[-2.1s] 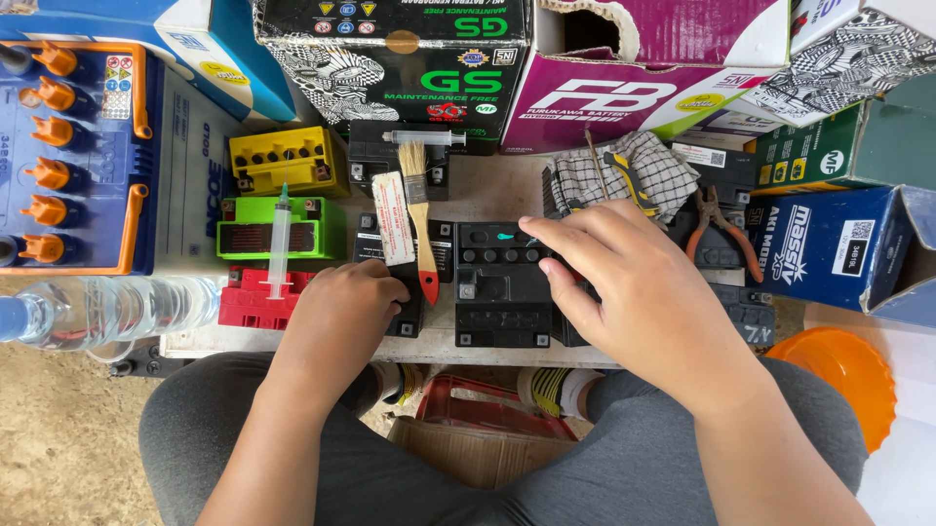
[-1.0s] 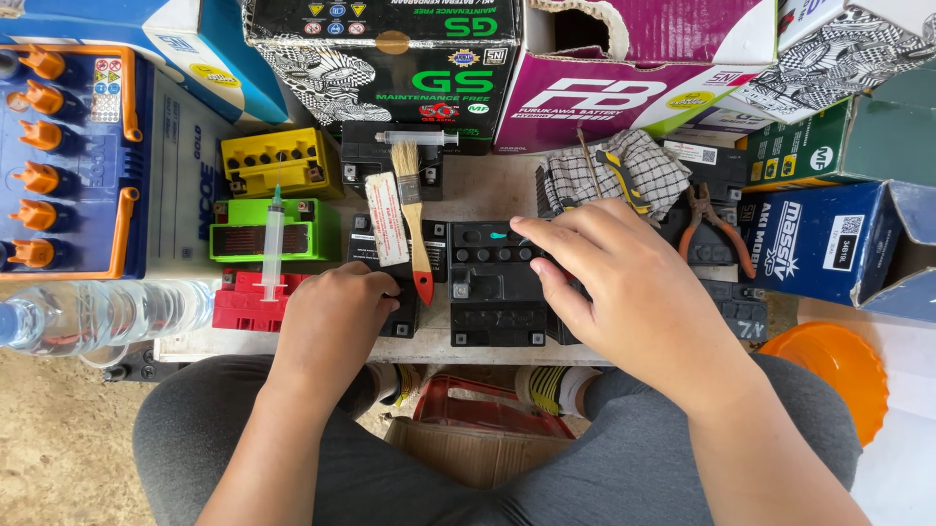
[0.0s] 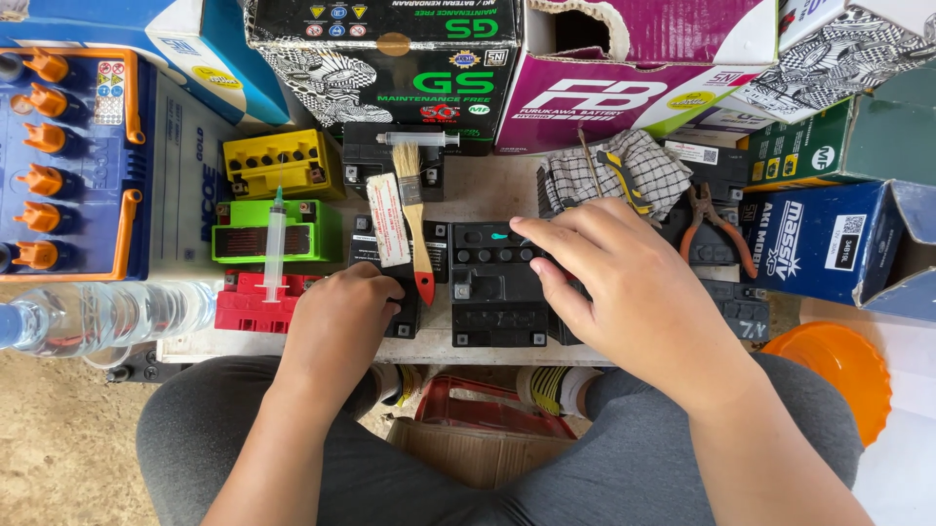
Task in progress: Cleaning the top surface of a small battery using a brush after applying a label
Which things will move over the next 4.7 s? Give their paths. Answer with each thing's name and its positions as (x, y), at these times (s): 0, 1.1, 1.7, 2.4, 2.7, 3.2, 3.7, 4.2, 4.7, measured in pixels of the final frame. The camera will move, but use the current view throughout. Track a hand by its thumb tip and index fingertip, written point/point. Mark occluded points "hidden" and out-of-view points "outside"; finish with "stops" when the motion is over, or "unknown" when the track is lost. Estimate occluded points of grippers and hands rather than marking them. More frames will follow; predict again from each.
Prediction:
left hand: (388, 309)/(397, 298) (490, 317)/(499, 298) (521, 295)/(528, 273) (527, 267)/(547, 253) (544, 265)/(569, 257) (544, 262)/(561, 249) (543, 266)/(558, 248) (533, 262)/(539, 247) (536, 267)/(542, 249)
right hand: (537, 266)/(517, 224) (510, 303)/(488, 291) (534, 282)/(519, 272) (578, 266)/(575, 250) (582, 259)/(569, 242) (579, 260)/(567, 240) (582, 257)/(567, 238) (582, 260)/(575, 247) (580, 263)/(576, 250)

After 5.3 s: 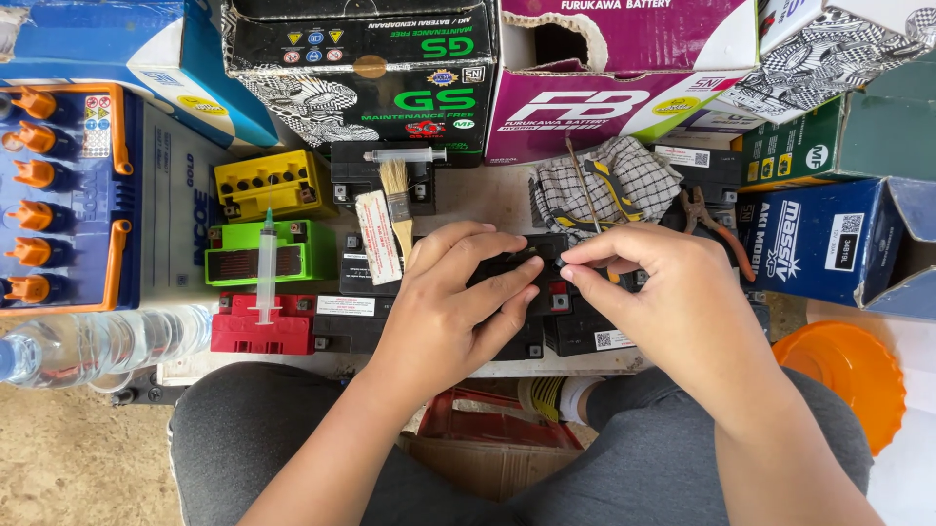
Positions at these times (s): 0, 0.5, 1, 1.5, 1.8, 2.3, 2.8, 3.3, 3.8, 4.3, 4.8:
left hand: (530, 288)/(539, 265) (534, 294)/(541, 267) (532, 295)/(540, 272) (530, 291)/(538, 268) (529, 288)/(534, 271) (527, 287)/(533, 273) (528, 284)/(534, 270) (529, 288)/(534, 271) (362, 205)/(368, 180) (379, 241)/(343, 194) (374, 258)/(343, 186)
right hand: (572, 275)/(564, 266) (571, 275)/(562, 263) (571, 277)/(560, 262) (571, 273)/(567, 267) (567, 276)/(562, 268) (558, 277)/(562, 274) (561, 269)/(557, 227) (560, 270)/(548, 213) stops

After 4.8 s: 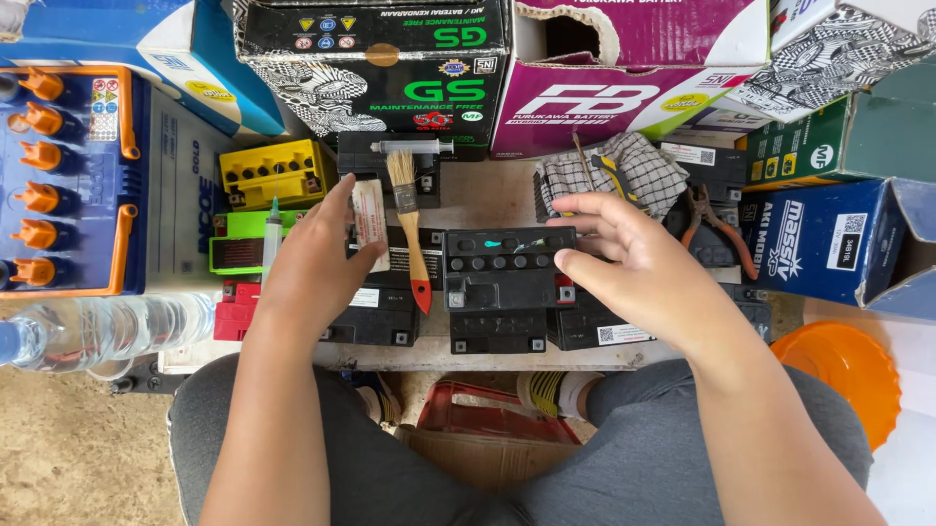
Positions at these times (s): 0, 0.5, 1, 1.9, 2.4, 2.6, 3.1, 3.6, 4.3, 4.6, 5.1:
white label strip with red text: (371, 225) (350, 194) (445, 221) (522, 248) (512, 246) (508, 242) (499, 246) stops
left hand: (374, 248)/(345, 176) (335, 200)/(340, 156) (420, 224)/(419, 175) (470, 242)/(477, 185) (453, 242)/(444, 175) (454, 243)/(448, 183) (451, 252)/(453, 188) (450, 247)/(455, 193) (454, 242)/(465, 206) (476, 245)/(491, 225) (474, 245)/(489, 226)
right hand: (563, 259)/(549, 209) (563, 260)/(547, 207) (562, 262)/(549, 204) (568, 238)/(557, 216) (568, 244)/(556, 224) (565, 240)/(552, 219) (557, 241)/(545, 220) (551, 241)/(542, 223) (558, 236)/(537, 205) (557, 236)/(541, 206) (560, 256)/(541, 200)

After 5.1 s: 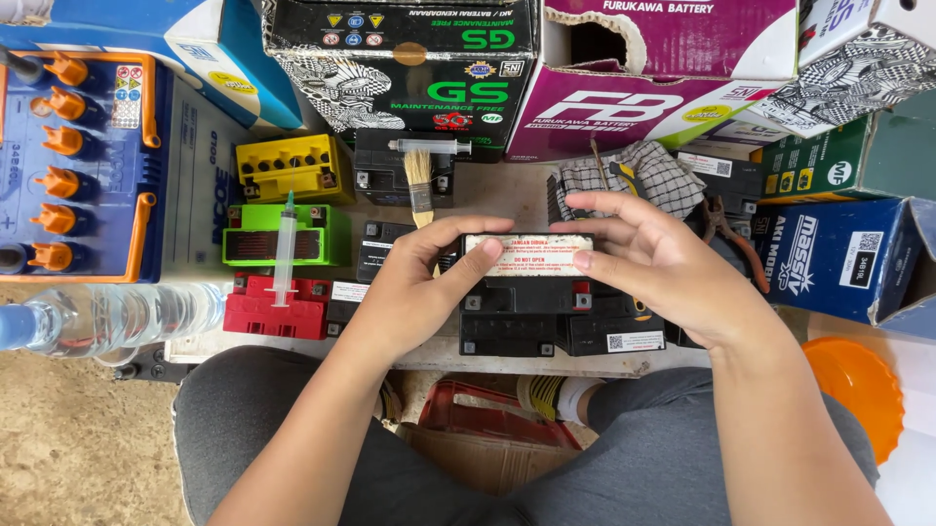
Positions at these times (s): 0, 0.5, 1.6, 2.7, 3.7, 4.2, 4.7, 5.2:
left hand: (498, 247)/(512, 228) (480, 249)/(501, 228) (497, 249)/(512, 229) (478, 238)/(508, 227) (469, 238)/(510, 232) (479, 238)/(512, 235) (490, 246)/(504, 223) (476, 237)/(489, 217)
right hand: (582, 261)/(563, 204) (578, 269)/(562, 208) (588, 262)/(567, 217) (592, 260)/(567, 209) (581, 262)/(568, 206) (558, 285)/(545, 212) (557, 287)/(545, 214) (682, 194)/(688, 164)

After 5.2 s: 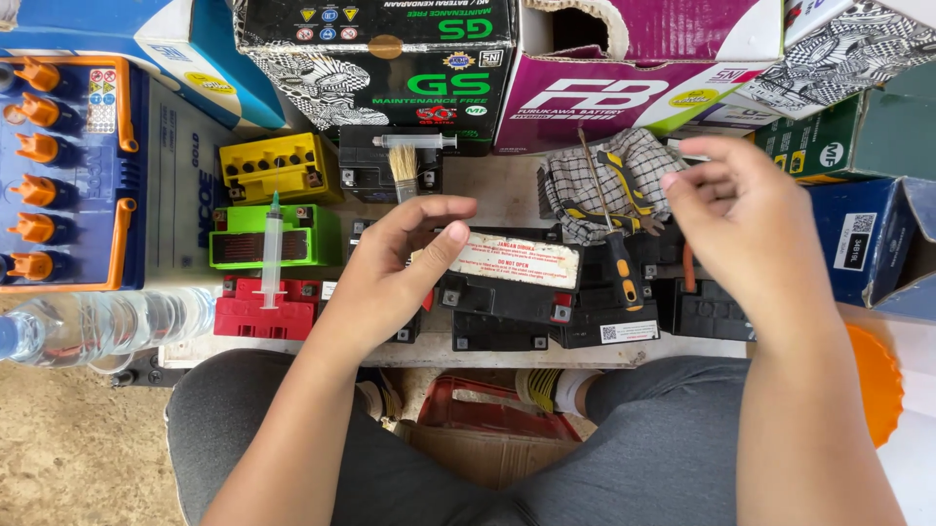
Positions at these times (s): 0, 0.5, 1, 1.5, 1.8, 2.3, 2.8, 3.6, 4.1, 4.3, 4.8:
screwdriver with black and orange handle: (607, 219) (607, 219) (608, 216) (609, 215) (613, 214) (589, 188) stops
left hand: (461, 233)/(475, 212) (473, 237)/(485, 219) (473, 235)/(486, 220) (473, 235)/(488, 222) (494, 292)/(495, 213) (493, 329)/(493, 193) (495, 332)/(491, 197) (453, 331)/(451, 192) (465, 339)/(464, 206) (454, 304)/(447, 192) (414, 233)/(418, 187)
right hand: (670, 182)/(675, 151) (586, 257)/(629, 152) (608, 244)/(628, 157) (601, 241)/(628, 151) (609, 236)/(630, 153) (547, 273)/(551, 185) (519, 347)/(519, 196) (530, 296)/(519, 216) (512, 315)/(489, 240) (507, 342)/(511, 187) (498, 316)/(492, 218)

